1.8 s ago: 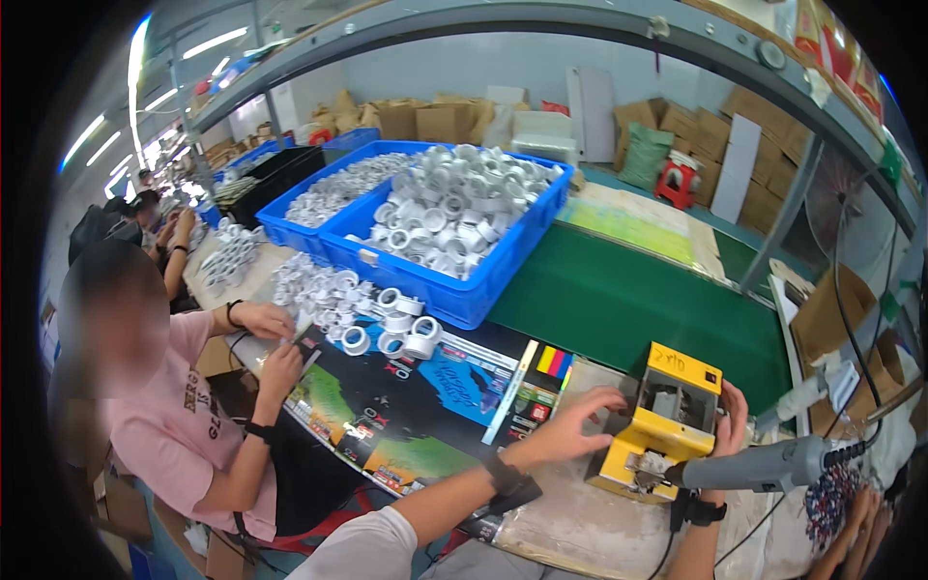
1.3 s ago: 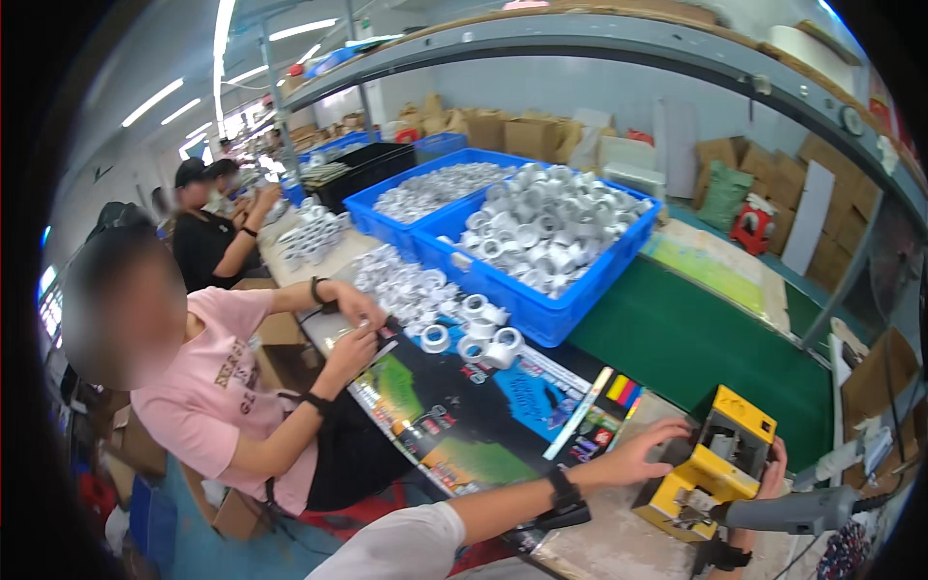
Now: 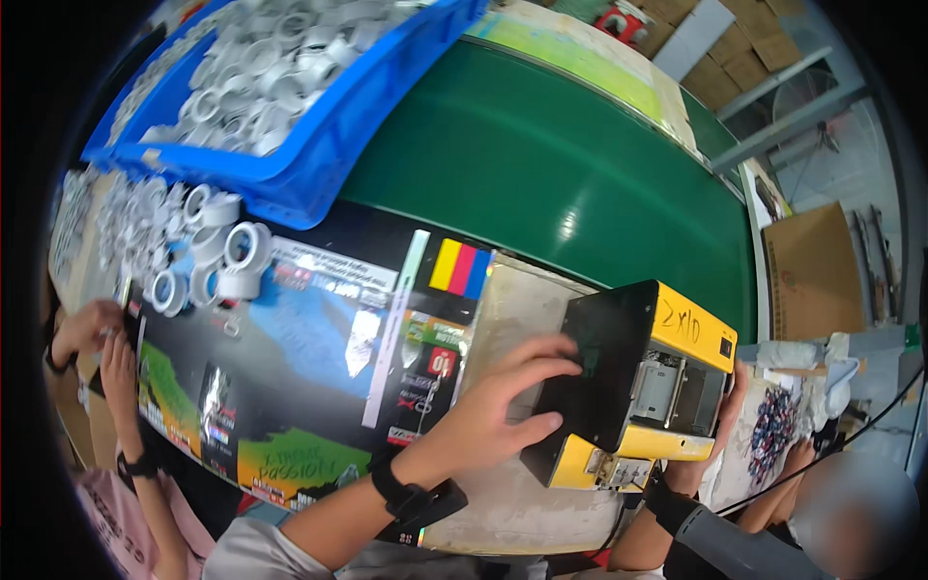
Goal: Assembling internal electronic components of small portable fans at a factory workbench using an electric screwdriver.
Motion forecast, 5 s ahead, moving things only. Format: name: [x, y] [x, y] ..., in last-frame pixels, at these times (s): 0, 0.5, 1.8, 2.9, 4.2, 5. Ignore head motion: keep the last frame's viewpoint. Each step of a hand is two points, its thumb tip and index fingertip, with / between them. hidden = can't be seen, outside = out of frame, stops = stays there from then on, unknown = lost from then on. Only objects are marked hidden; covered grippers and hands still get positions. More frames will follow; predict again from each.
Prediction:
left hand: [555, 424]/[579, 359] [537, 434]/[558, 370] [536, 402]/[564, 347] [527, 362]/[544, 309] [527, 365]/[546, 313] [501, 325]/[510, 306]
right hand: [735, 407]/[731, 364] [726, 413]/[705, 373] [708, 385]/[698, 353] [658, 336]/[667, 309] [731, 376]/[730, 365] unknown

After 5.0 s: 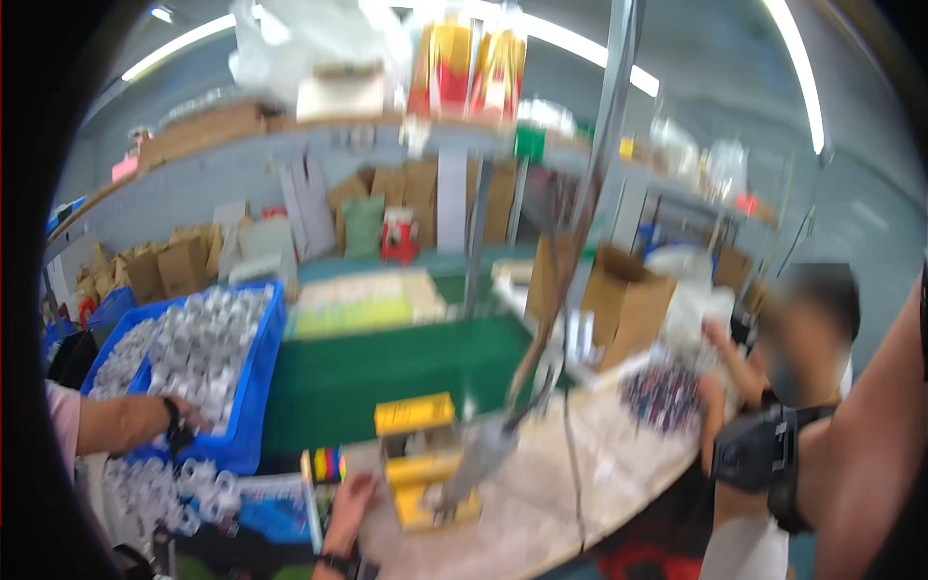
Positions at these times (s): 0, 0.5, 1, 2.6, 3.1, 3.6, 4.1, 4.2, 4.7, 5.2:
left hand: [370, 487]/[372, 477] [379, 493]/[381, 483] [376, 489]/[378, 480] [390, 502]/[394, 487] [389, 502]/[393, 486] [380, 506]/[386, 489] [380, 492]/[386, 475] [380, 496]/[384, 476] [383, 494]/[386, 478] [384, 500]/[388, 484]

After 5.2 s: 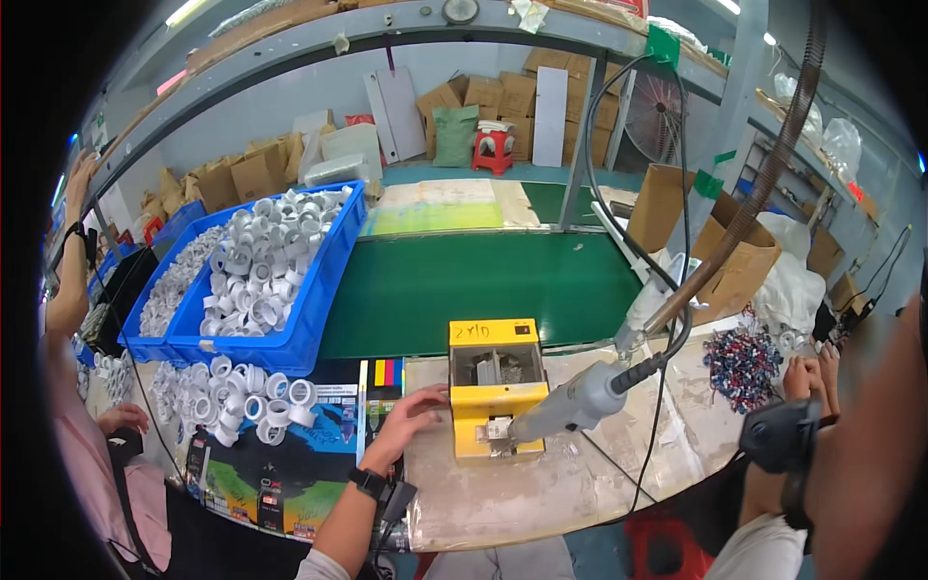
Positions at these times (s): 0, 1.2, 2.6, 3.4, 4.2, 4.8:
left hand: [436, 421]/[445, 404] [418, 424]/[421, 404] stops

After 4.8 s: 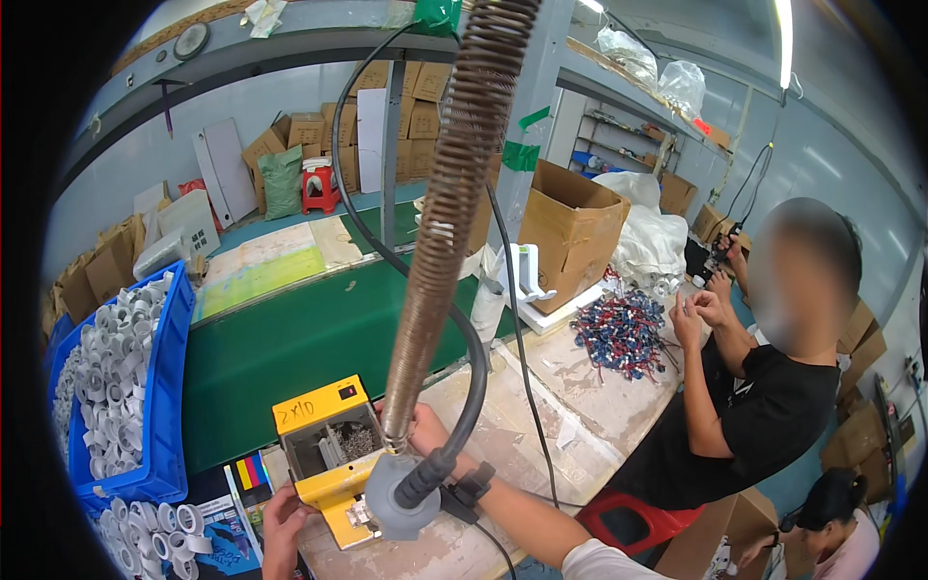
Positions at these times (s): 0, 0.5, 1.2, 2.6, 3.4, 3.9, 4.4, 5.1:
white handheld fan housing: hidden hidden hidden [560, 479] [560, 479] [560, 479] [552, 470] [553, 556]
left hand: [302, 512]/[302, 487] [304, 512]/[304, 486] [305, 512]/[305, 491] [306, 514]/[303, 491] [309, 509]/[310, 486] [314, 507]/[316, 488] [317, 507]/[318, 489] outside
right hand: [389, 421]/[381, 421] [389, 422]/[382, 421] [389, 422]/[382, 422] [389, 423]/[382, 422] [428, 392]/[425, 395] [594, 469]/[592, 458] [565, 494]/[567, 464] [616, 568]/[607, 517]

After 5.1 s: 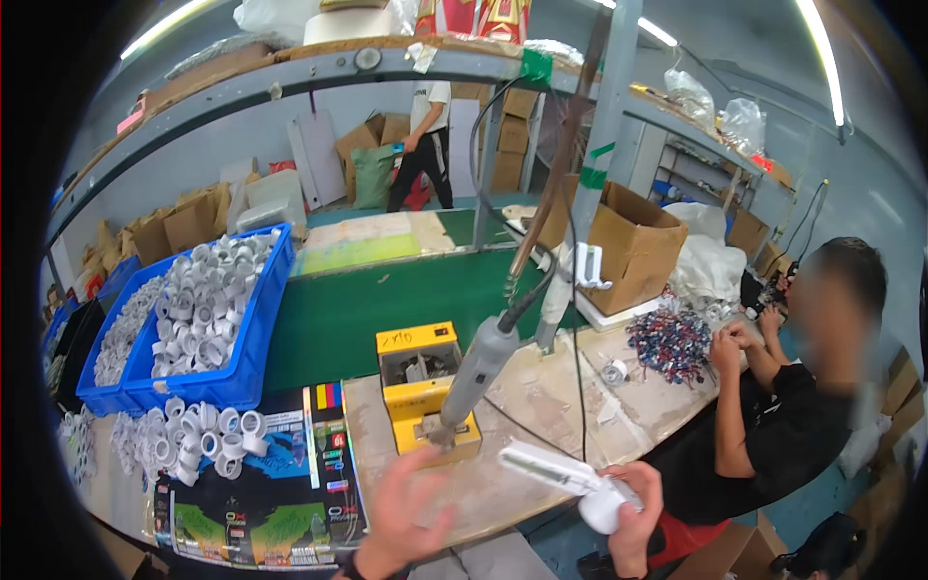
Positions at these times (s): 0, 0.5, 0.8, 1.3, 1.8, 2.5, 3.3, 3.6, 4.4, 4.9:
white handheld fan housing: [577, 481] [519, 541] [519, 539] [520, 536] [526, 542] [499, 530] [482, 535] [480, 550] [484, 551] outside
left hand: [445, 504]/[437, 472] [484, 549]/[482, 517] [485, 548]/[480, 523] [499, 562]/[482, 545] [507, 568]/[514, 558] [474, 544]/[510, 551] [466, 557]/[508, 565] [468, 566]/outside outside outside
right hand: [626, 501]/[627, 466] [555, 545]/[552, 500] [561, 544]/[544, 502] [561, 541]/[549, 497] [581, 518]/[550, 489] [531, 540]/[516, 526] [508, 568]/[501, 550] [506, 579]/[500, 564] [516, 573]/[513, 559] outside

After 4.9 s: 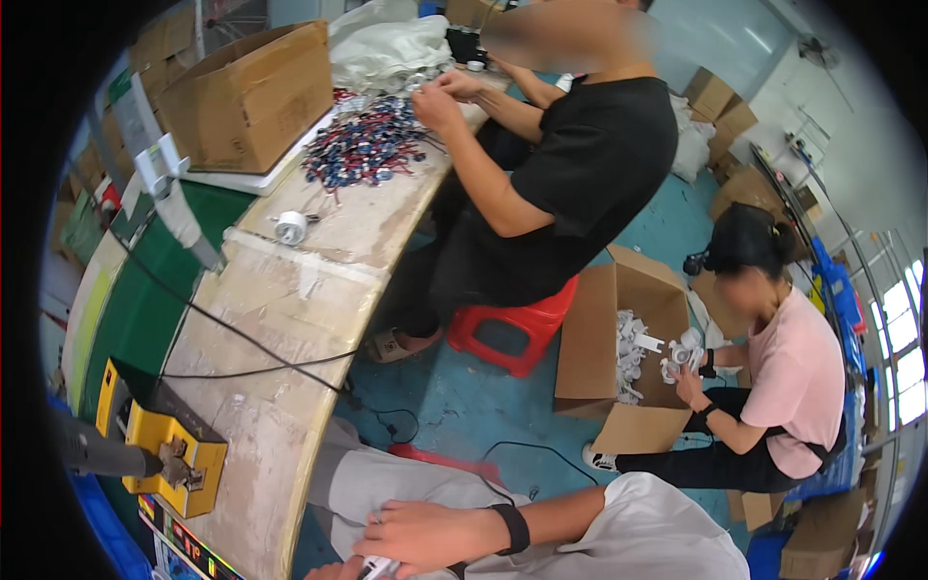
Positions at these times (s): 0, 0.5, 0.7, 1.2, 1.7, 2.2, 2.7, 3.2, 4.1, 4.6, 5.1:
white handheld fan housing: [377, 567] [516, 440] [590, 364] [614, 401] [621, 399] [616, 402] hidden hidden hidden hidden hidden
left hand: [384, 579]/[360, 564] [299, 560]/[290, 554] [279, 553]/[274, 550] [273, 553]/[263, 550] [272, 555]/[262, 551] [272, 548]/[267, 549] [278, 551]/[264, 549] [306, 544]/[265, 541] [305, 544]/[266, 539] [305, 542]/[266, 537] [317, 549]/[281, 541]
right hand: [395, 568]/[369, 552] [528, 458]/[516, 443] [592, 368]/[581, 356] [619, 383]/[613, 384] [623, 386]/[619, 388] [617, 390]/[620, 393] [581, 457]/[591, 451] [563, 478]/[563, 480] [533, 475]/[534, 478] [522, 471]/[525, 475] [506, 419]/[500, 420]

